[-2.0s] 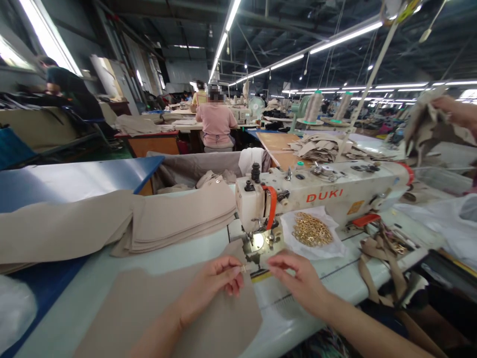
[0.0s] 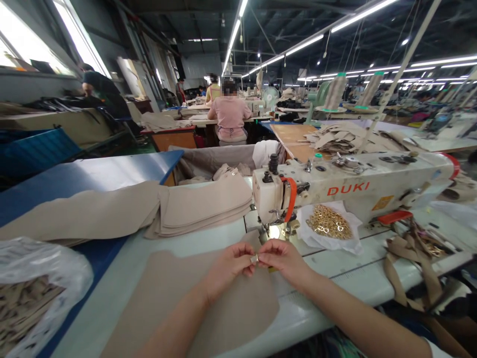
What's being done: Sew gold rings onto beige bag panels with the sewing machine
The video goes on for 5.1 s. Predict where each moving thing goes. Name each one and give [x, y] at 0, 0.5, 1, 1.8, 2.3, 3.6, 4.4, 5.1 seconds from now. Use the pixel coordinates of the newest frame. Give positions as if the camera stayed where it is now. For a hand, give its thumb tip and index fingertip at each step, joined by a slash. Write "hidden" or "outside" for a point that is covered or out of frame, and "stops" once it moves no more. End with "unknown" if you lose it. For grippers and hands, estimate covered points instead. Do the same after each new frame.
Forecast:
beige bag panel: [195, 298] [195, 298] [195, 298] [195, 298] [195, 298] [208, 307] [206, 301] [205, 296]
gold metal ring: [256, 260] [257, 258] [259, 255] [259, 255] [260, 257] [260, 247] hidden hidden
small beige fabric tab: [253, 260] [257, 259] [260, 256] [261, 254] [263, 256] [263, 249] hidden hidden
left hand: [259, 259]/[255, 260] [257, 261]/[253, 262] [263, 256]/[253, 257] [259, 258]/[252, 255] [253, 249]/[253, 246] [261, 250]/[264, 261] [261, 250]/[264, 259] [263, 250]/[265, 256]
right hand: [256, 257]/[260, 257] [260, 262]/[264, 263] [260, 256]/[264, 259] [262, 258]/[264, 254] [268, 256]/[267, 260] [263, 249]/[260, 255] [268, 273]/[270, 271] [266, 276]/[265, 277]

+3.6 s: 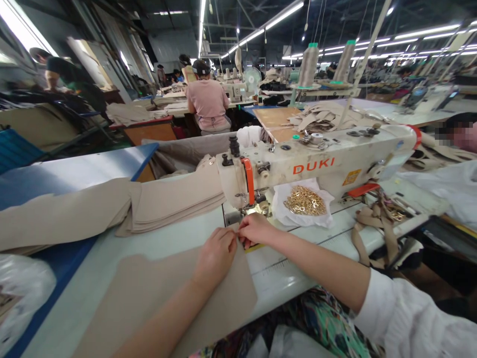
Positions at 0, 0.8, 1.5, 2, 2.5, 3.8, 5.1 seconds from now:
beige bag panel: [171, 296] [170, 292] [170, 288] [170, 288] [171, 290] [190, 260] [188, 267]
left hand: [234, 236]/[238, 246] [235, 236]/[238, 244] [237, 235]/[240, 241] [238, 235]/[241, 241] [236, 237]/[241, 239] [244, 219]/[249, 221] [243, 227]/[247, 220]
right hand: [239, 235]/[237, 241] [242, 256]/[245, 255] [241, 259]/[241, 260] [241, 259]/[241, 259] [242, 251]/[240, 248] [250, 233]/[248, 231] [251, 237]/[249, 234]

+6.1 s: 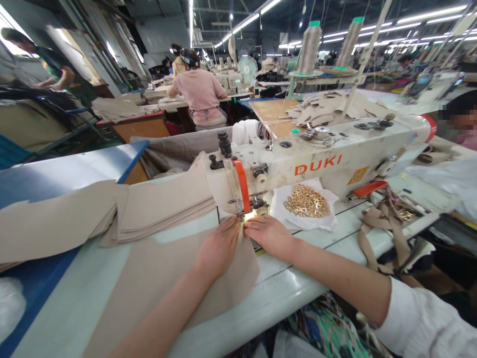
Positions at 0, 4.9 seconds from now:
right hand: [247, 238]/[246, 236] [292, 52]/[292, 58]

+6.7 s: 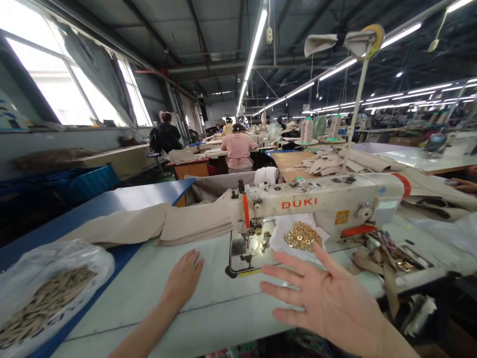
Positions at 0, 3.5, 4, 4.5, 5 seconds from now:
beige bag panel: [197, 219] [175, 294] [171, 315] [193, 295] [193, 295]
left hand: [200, 259]/[199, 254] [206, 308]/[217, 287] [202, 290]/[206, 271] [68, 288]/[73, 283] [61, 290]/[62, 305]
right hand: [314, 245]/[273, 258] [228, 328]/[234, 278] [220, 321]/[203, 301] [219, 326]/[206, 304] [221, 320]/[210, 314]

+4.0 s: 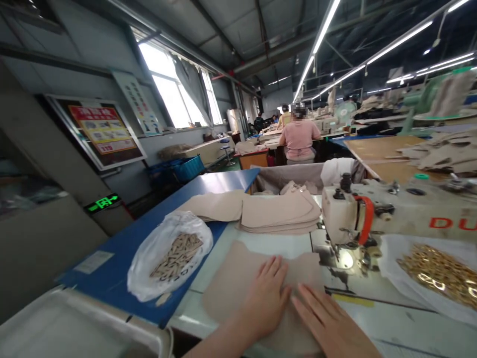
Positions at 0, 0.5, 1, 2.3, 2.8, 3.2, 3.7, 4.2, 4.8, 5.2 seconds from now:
beige bag panel: [257, 293] [268, 267] stops
small beige fabric tab: hidden hidden [192, 245] [322, 249] stops
left hand: [291, 287]/[290, 265] [192, 245]/[193, 241] [188, 245]/[189, 256] [317, 252]/[320, 255] unknown
right hand: [316, 333]/[296, 301] [316, 339]/[299, 306] [319, 335]/[303, 319] [385, 293]/[375, 260] unknown

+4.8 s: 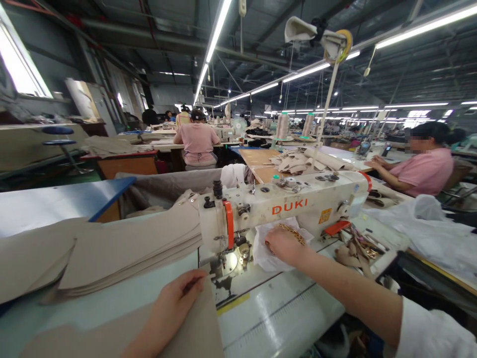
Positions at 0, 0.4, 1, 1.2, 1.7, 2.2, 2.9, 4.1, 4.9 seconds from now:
small beige fabric tab: [206, 274] [206, 274] [214, 289] [215, 289] [215, 285] [218, 287] [219, 286] [213, 301] [216, 298]
gold metal ring: hidden [266, 240] [234, 282] [226, 283] [223, 285] [224, 284] [222, 285] [218, 298] [217, 299]
left hand: [201, 281]/[208, 280] [200, 281]/[209, 279] [207, 296]/[216, 297] [208, 295]/[217, 295] [206, 291]/[215, 294] [213, 293]/[221, 297] [217, 291]/[220, 301] [224, 296]/[218, 298] [213, 304]/[208, 305]
right hand: [272, 243]/[271, 247] [271, 238]/[269, 244] [242, 284]/[236, 287] [231, 284]/[229, 287] [223, 282]/[225, 287] [227, 287]/[223, 282] [226, 286]/[219, 289] [218, 296]/[225, 294] [224, 297]/[224, 305]

